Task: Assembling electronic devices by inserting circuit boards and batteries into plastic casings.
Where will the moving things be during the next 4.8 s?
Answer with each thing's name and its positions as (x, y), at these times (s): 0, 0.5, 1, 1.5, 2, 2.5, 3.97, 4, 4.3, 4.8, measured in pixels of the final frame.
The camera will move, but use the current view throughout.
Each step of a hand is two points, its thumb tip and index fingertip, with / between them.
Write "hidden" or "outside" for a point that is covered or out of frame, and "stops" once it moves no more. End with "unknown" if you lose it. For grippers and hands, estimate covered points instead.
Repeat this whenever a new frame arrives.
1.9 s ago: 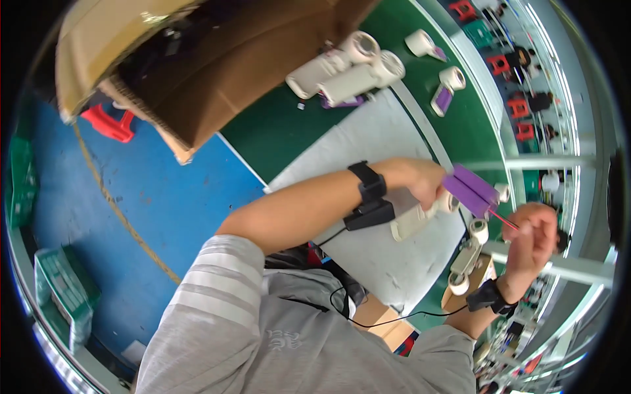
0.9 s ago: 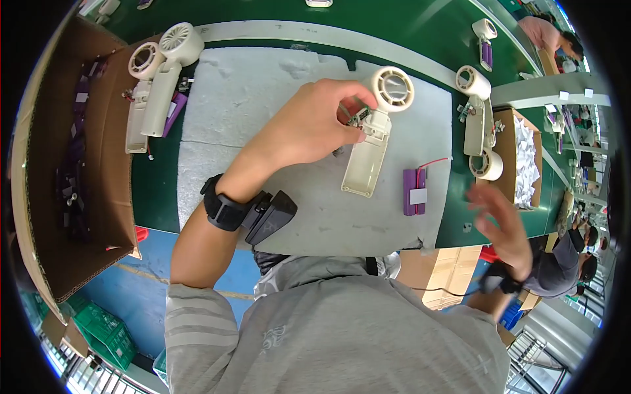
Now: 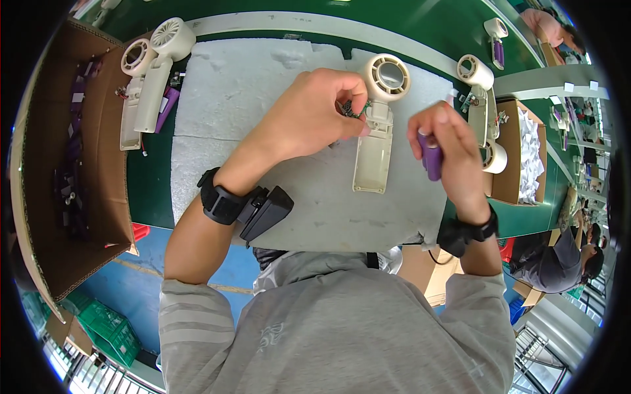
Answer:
purple battery pack: (431, 156) (398, 150) (398, 154) (399, 158) (399, 162) (396, 162) (400, 162) stops
small green circuit board: (352, 110) (357, 118) (358, 124) (363, 125) (359, 123) (355, 121) (371, 115) (371, 116) (377, 118) (383, 124)
left hand: (360, 131)/(347, 120) (366, 142)/(372, 125) (369, 150)/(374, 135) (371, 142)/(372, 133) (365, 141)/(363, 132) (353, 141)/(369, 122) (358, 131)/(378, 106) (358, 130)/(379, 106) (359, 128)/(377, 107) (363, 132)/(376, 116)
right hand: (431, 116)/(415, 127) (371, 142)/(370, 132) (371, 143)/(370, 131) (367, 143)/(368, 127) (375, 142)/(375, 134) (370, 145)/(370, 139) (377, 135)/(380, 125) (378, 134)/(381, 121) (376, 132)/(384, 110) (379, 132)/(387, 111)

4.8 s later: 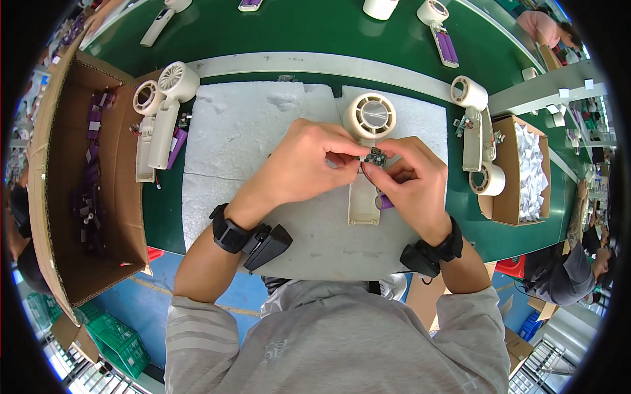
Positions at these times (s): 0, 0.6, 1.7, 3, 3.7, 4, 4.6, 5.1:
cream handheld fan casing: (368, 158) (368, 158) (368, 159) (373, 159) (371, 159) (370, 157) (355, 140) (354, 142)
purple battery pack: (393, 196) (393, 196) (393, 196) (393, 196) (393, 196) (393, 196) (393, 168) (389, 172)
small green circuit board: (375, 157) (372, 157) (365, 160) (369, 160) (372, 161) (375, 162) (360, 139) (353, 145)
left hand: (355, 166)/(367, 150) (356, 169)/(365, 150) (354, 173)/(353, 155) (365, 164)/(374, 158) (366, 168)/(381, 158) (368, 167)/(382, 157) (348, 142)/(361, 130) (340, 158)/(361, 139)
right hand: (372, 165)/(378, 144) (369, 166)/(377, 148) (373, 166)/(375, 153) (380, 161)/(389, 152) (381, 168)/(382, 147) (382, 168)/(382, 147) (402, 167)/(403, 155) (398, 184)/(403, 178)

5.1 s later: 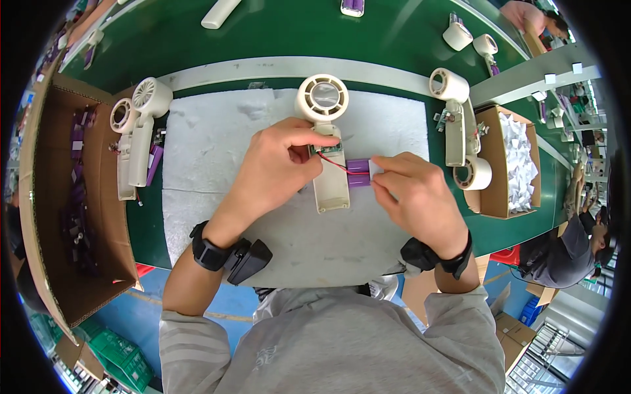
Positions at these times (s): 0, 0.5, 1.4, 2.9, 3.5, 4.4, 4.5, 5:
purple battery pack: (367, 172) (368, 171) (368, 173) (375, 172) (360, 203) (332, 196) (330, 192) (331, 187)
left hand: (315, 161)/(335, 140) (313, 154)/(336, 136) (322, 154)/(341, 132) (319, 156)/(338, 136) (327, 162)/(339, 137) (325, 153)/(339, 135) stops
right hand: (377, 184)/(382, 178) (382, 178)/(383, 171) (388, 176)/(390, 169) (382, 184)/(371, 149) (385, 244)/(345, 163) (344, 216)/(333, 169) (346, 213)/(331, 168) (345, 212)/(336, 178)

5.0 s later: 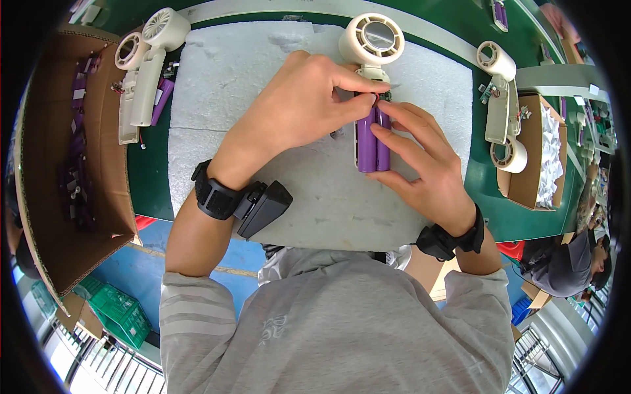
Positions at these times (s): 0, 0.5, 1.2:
left hand: (366, 101)/(379, 88) (368, 108)/(382, 91) (369, 127)/(380, 90)
right hand: (377, 171)/(376, 131) (379, 165)/(383, 130) (373, 163)/(382, 106)

